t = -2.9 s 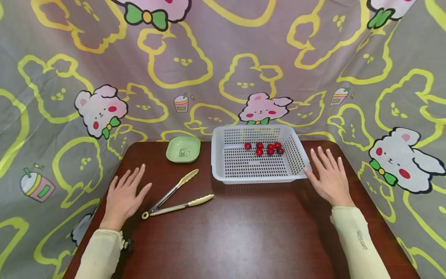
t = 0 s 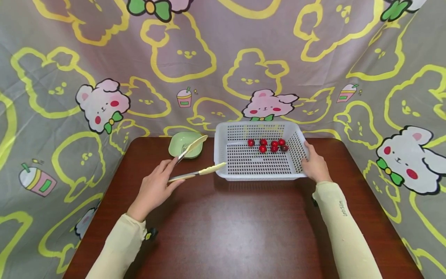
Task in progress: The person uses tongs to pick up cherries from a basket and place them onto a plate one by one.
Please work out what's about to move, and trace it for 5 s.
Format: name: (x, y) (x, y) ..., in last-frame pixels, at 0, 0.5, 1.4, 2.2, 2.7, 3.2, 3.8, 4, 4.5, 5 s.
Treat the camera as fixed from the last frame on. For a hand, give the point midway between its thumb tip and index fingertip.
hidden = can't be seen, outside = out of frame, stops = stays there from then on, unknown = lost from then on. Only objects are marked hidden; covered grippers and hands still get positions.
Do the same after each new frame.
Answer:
metal tongs with yellow tips: (190, 165) (208, 153) (235, 144) (245, 142) (248, 146) (245, 146) stops
left hand: (180, 170) (202, 155) (230, 144) (241, 141) (243, 145) (241, 146) stops

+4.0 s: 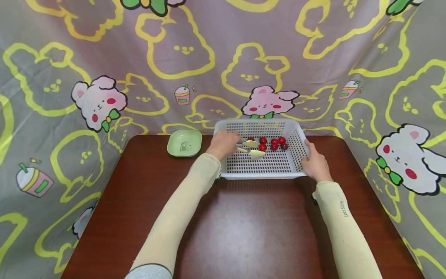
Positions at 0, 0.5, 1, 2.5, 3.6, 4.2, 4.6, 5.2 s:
metal tongs with yellow tips: (243, 146) (243, 147) (243, 147) (237, 147) (233, 148) (226, 150) (222, 149) (209, 149)
red cherry: (263, 147) (263, 149) (264, 149) (263, 145) (260, 143) (255, 143) (251, 140) (238, 136)
left hand: (240, 146) (239, 147) (239, 148) (233, 147) (226, 152) (220, 153) (214, 153) (202, 154)

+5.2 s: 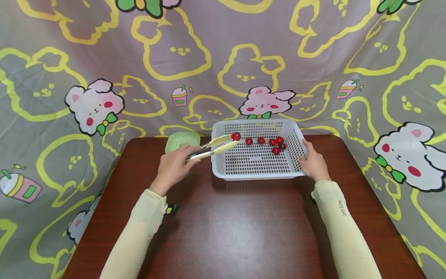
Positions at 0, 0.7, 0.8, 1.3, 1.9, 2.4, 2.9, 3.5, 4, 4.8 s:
metal tongs with yellow tips: (207, 150) (194, 148) (192, 148) (184, 147) (176, 146) (174, 147) (173, 147) (174, 148) (175, 149) (176, 151)
red cherry: (236, 136) (220, 131) (218, 131) (207, 130) (196, 130) (192, 130) (192, 132) (191, 134) (193, 136) (194, 139)
left hand: (200, 155) (186, 154) (184, 154) (175, 155) (167, 154) (165, 154) (165, 153) (166, 154) (167, 155) (169, 156)

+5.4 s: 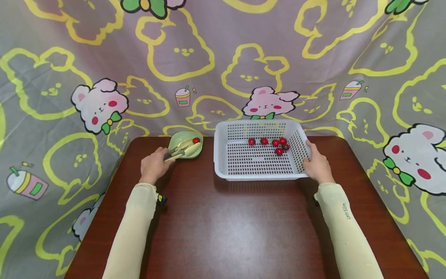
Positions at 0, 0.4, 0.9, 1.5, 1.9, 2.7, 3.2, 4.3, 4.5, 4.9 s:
metal tongs with yellow tips: (178, 151) (175, 151) (174, 146) (189, 143) (203, 141) (225, 140) (234, 142) stops
left hand: (172, 157) (170, 155) (166, 151) (183, 147) (197, 144) (221, 141) (230, 142) stops

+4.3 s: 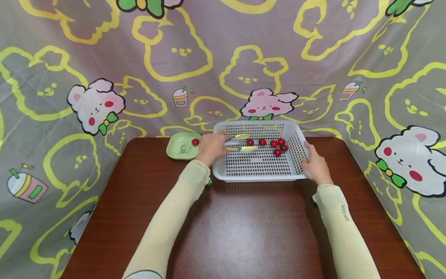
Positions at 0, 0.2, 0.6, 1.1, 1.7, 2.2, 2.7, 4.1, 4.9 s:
metal tongs with yellow tips: (233, 144) (233, 144) (233, 146) (233, 146) (233, 144) (234, 143) (232, 142) (222, 143) (208, 143)
red cherry: (249, 143) (249, 143) (250, 145) (249, 145) (253, 141) (255, 139) (256, 134) (245, 133) (230, 131)
left hand: (230, 144) (229, 144) (229, 145) (229, 145) (228, 144) (228, 144) (226, 144) (213, 147) (200, 147)

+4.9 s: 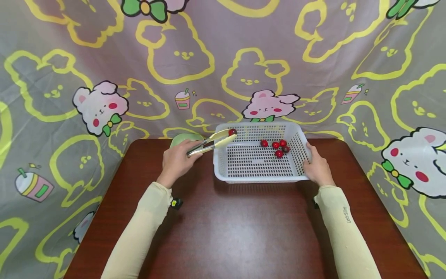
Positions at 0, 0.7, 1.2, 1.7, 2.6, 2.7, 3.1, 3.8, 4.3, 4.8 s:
metal tongs with yellow tips: (210, 144) (191, 143) (179, 143) (175, 145) (174, 149) (174, 150) (174, 149) (175, 150) (175, 148) (179, 141)
red cherry: (232, 133) (212, 130) (197, 130) (191, 133) (189, 138) (189, 139) (189, 139) (190, 140) stops
left hand: (202, 149) (182, 148) (171, 148) (166, 150) (166, 155) (166, 155) (166, 155) (166, 155) (167, 154) (174, 145)

